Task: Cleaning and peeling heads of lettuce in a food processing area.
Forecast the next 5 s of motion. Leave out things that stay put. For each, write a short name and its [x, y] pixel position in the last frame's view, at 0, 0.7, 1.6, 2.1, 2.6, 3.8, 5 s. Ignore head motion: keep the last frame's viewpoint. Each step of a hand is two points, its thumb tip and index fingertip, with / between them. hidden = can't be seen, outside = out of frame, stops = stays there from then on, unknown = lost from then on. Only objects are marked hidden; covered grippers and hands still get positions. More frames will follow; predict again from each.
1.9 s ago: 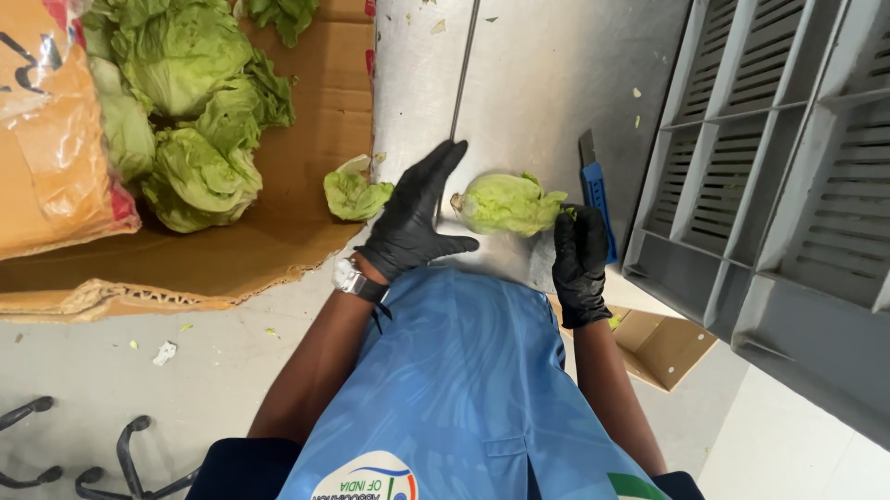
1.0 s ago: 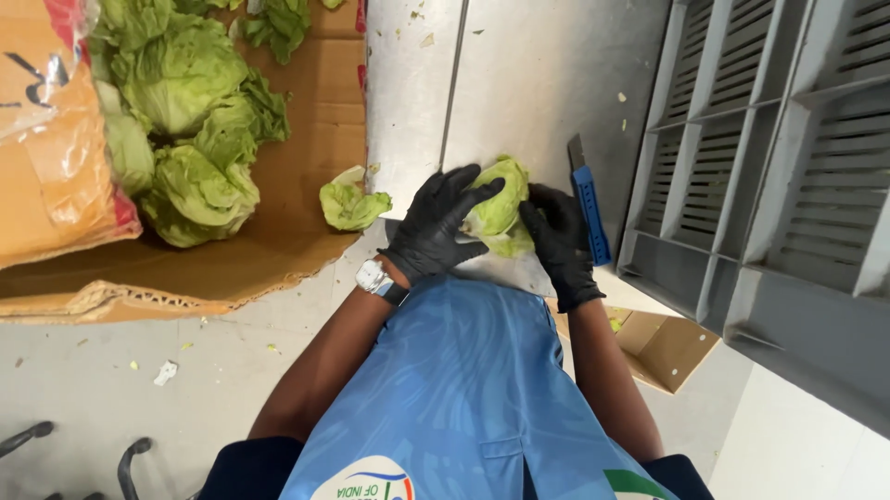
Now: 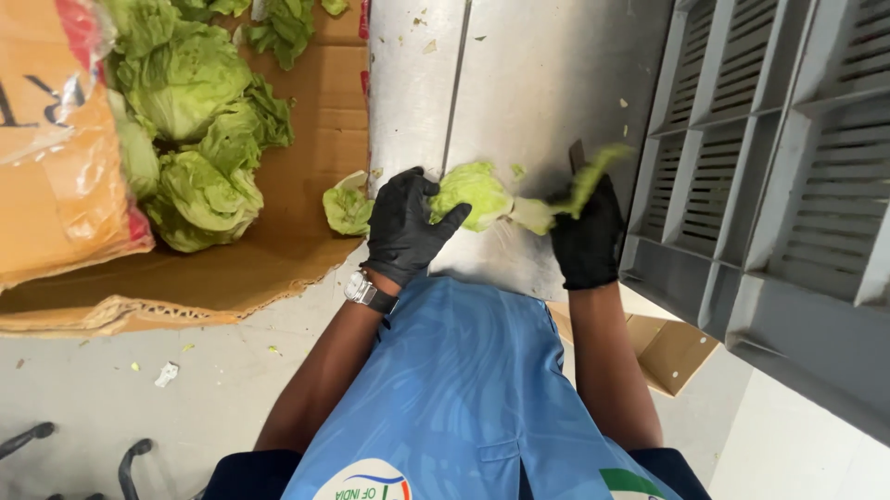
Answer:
pale green lettuce head: [470, 194] [472, 192] [459, 201] [472, 199] [475, 210] [473, 226] [466, 197]
torn lettuce leaf: [573, 194] [626, 356] hidden hidden hidden hidden hidden
left hand: [465, 210]/[433, 186] [465, 202]/[435, 191] [463, 223]/[435, 186] [463, 234]/[446, 171] [459, 239]/[444, 175] [476, 185]/[485, 170] [430, 172]/[451, 158]
right hand: [583, 178]/[584, 169] [649, 351]/[654, 347] [462, 218]/[480, 164] [489, 222]/[506, 194] [516, 236]/[517, 230] [497, 222]/[508, 204] [517, 272]/[513, 262]

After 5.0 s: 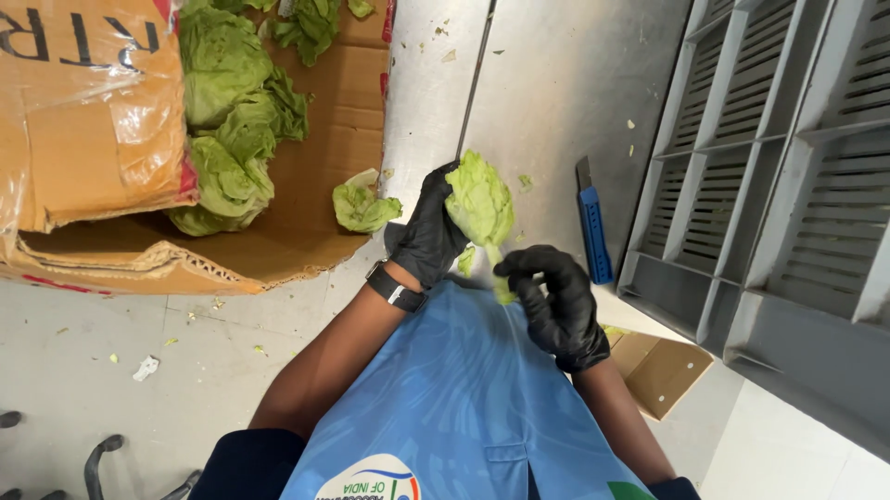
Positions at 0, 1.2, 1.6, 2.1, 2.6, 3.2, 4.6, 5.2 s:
pale green lettuce head: [480, 203] [478, 218] [473, 232] [469, 228] [521, 201] [534, 243] [507, 210] [515, 195]
left hand: [448, 175]/[469, 164] [442, 176]/[506, 183] [441, 185]/[487, 181] [439, 180]/[486, 170] [492, 200]/[480, 145] [505, 254]/[527, 193] [511, 236]/[481, 166] [503, 219]/[501, 162]
right hand: [532, 274]/[530, 263] [502, 310]/[493, 272] [511, 322]/[495, 291] [530, 307]/[518, 285] [549, 236]/[571, 205] [568, 271]/[592, 276] [514, 264]/[564, 193] [545, 213]/[542, 196]

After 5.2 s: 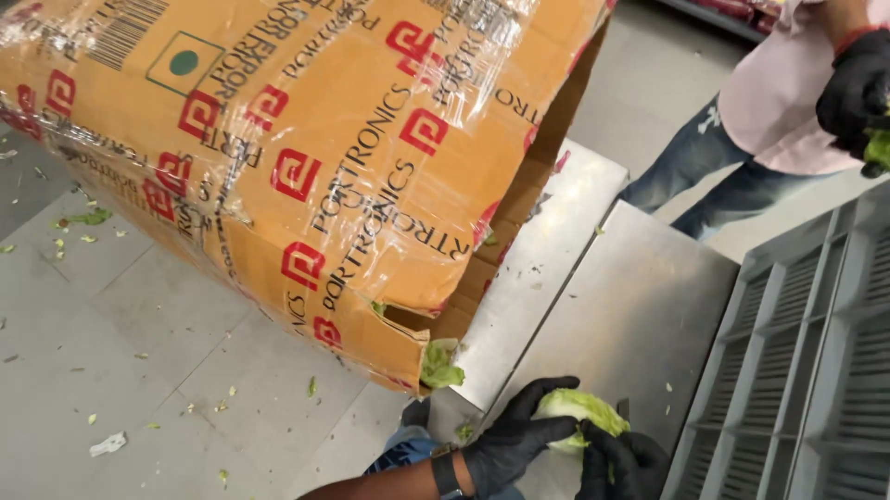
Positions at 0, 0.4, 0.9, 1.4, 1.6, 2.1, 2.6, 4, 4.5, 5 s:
pale green lettuce head: [577, 415] [566, 400] [572, 407] [580, 412] [581, 412] [569, 416] [550, 405] [521, 391] [511, 381] [508, 371]
large torn lettuce leaf: hidden hidden hidden hidden hidden hidden hidden [535, 476] outside [594, 411]
left hand: [572, 427]/[578, 384] [547, 389]/[555, 366] [549, 401]/[552, 374] [568, 395]/[575, 378] [582, 409]/[580, 387] [584, 426]/[575, 392] [562, 410]/[555, 379] [488, 357]/[546, 369] [470, 340]/[525, 345] [471, 339]/[537, 345]
right hand: [592, 445]/[594, 428] [591, 455]/[590, 451] [580, 434]/[606, 430] [607, 428]/[623, 406] [603, 428]/[616, 404] [595, 434]/[605, 414] [569, 436]/[584, 426] [540, 477]/[547, 466] outside/[549, 499] [555, 460]/[581, 420]

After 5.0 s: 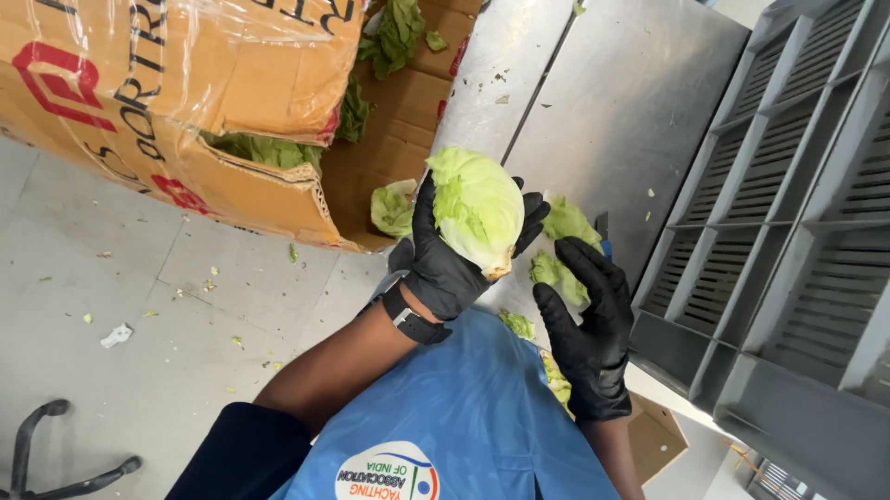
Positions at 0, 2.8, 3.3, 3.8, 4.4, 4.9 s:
pale green lettuce head: [476, 208] [537, 223] [533, 211] [498, 205] [487, 216] [512, 222]
blue utility knife: [638, 249] [638, 249] [638, 249] [638, 249] [602, 248] [618, 227]
left hand: [424, 178]/[507, 171] [528, 190]/[526, 167] [541, 207]/[549, 199] [522, 223]/[484, 192] [471, 244]/[503, 185] [527, 253]/[509, 188]

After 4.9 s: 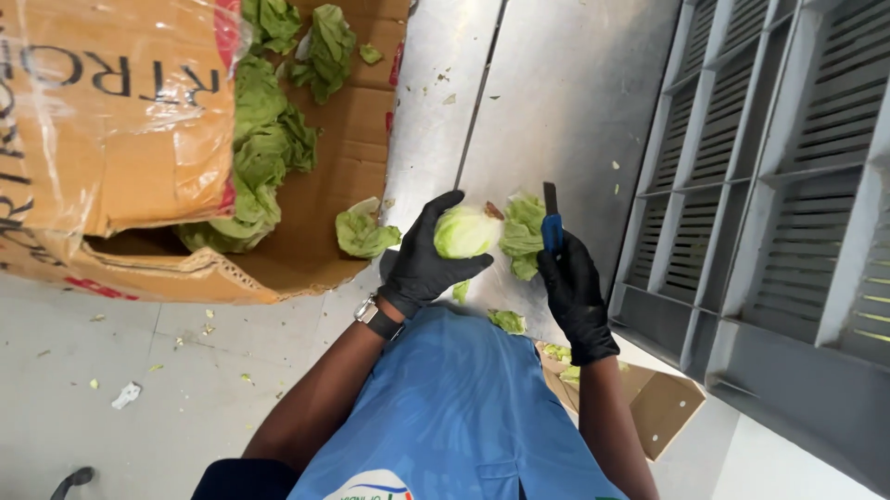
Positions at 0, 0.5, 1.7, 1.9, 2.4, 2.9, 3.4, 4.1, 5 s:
pale green lettuce head: [466, 232] [468, 229] [455, 226] [450, 225] [452, 233] [454, 263] [455, 251] [447, 260] [456, 268]
blue utility knife: [552, 231] [490, 268] [547, 235] [477, 297] [522, 257] [506, 267] [554, 247] [517, 258] [540, 268]
left hand: [487, 260]/[456, 197] [488, 261]/[457, 194] [466, 250]/[431, 191] [461, 247]/[431, 187] [474, 256]/[433, 188] [436, 265]/[465, 217] [422, 248]/[456, 219] [421, 245]/[449, 225] [464, 279]/[464, 229]
right hand: [543, 256]/[556, 232] [492, 284]/[506, 256] [539, 255]/[543, 258] [477, 311]/[488, 294] [519, 277]/[520, 269] [507, 287]/[515, 265] [556, 267]/[569, 249] [520, 275]/[532, 258] [541, 286]/[556, 265]

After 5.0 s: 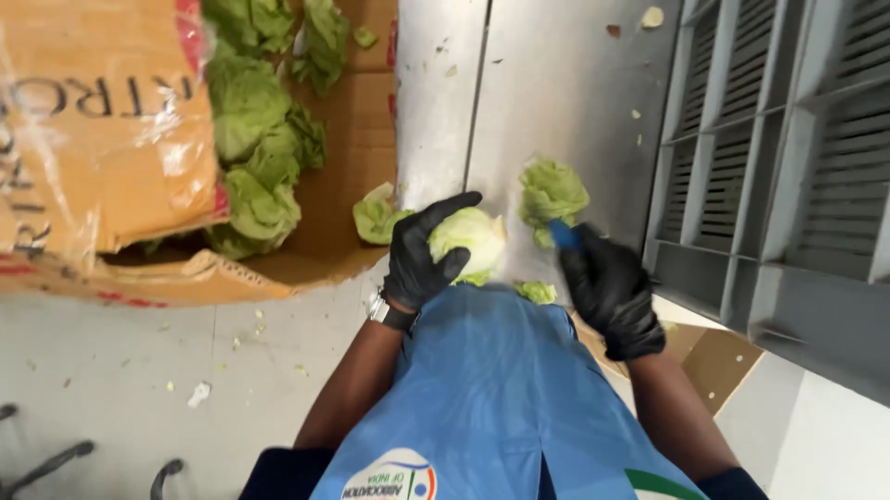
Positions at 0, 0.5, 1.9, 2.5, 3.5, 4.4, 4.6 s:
pale green lettuce head: [467, 243] [449, 236] [459, 274] [448, 258] [458, 260] stops
blue utility knife: [560, 233] [563, 217] [573, 222] [544, 247] [529, 231] [527, 311] [524, 279]
left hand: [475, 253]/[474, 201] [449, 237]/[439, 187] [417, 226]/[494, 221] [407, 236]/[458, 219] [438, 255]/[447, 223] [433, 247]/[443, 203] [434, 248]/[443, 202]
right hand: [562, 253]/[577, 229] [566, 251]/[581, 241] [575, 237]/[571, 244] [546, 263]/[546, 256] [535, 299]/[543, 273] [537, 318]/[534, 297] [552, 301]/[553, 277]

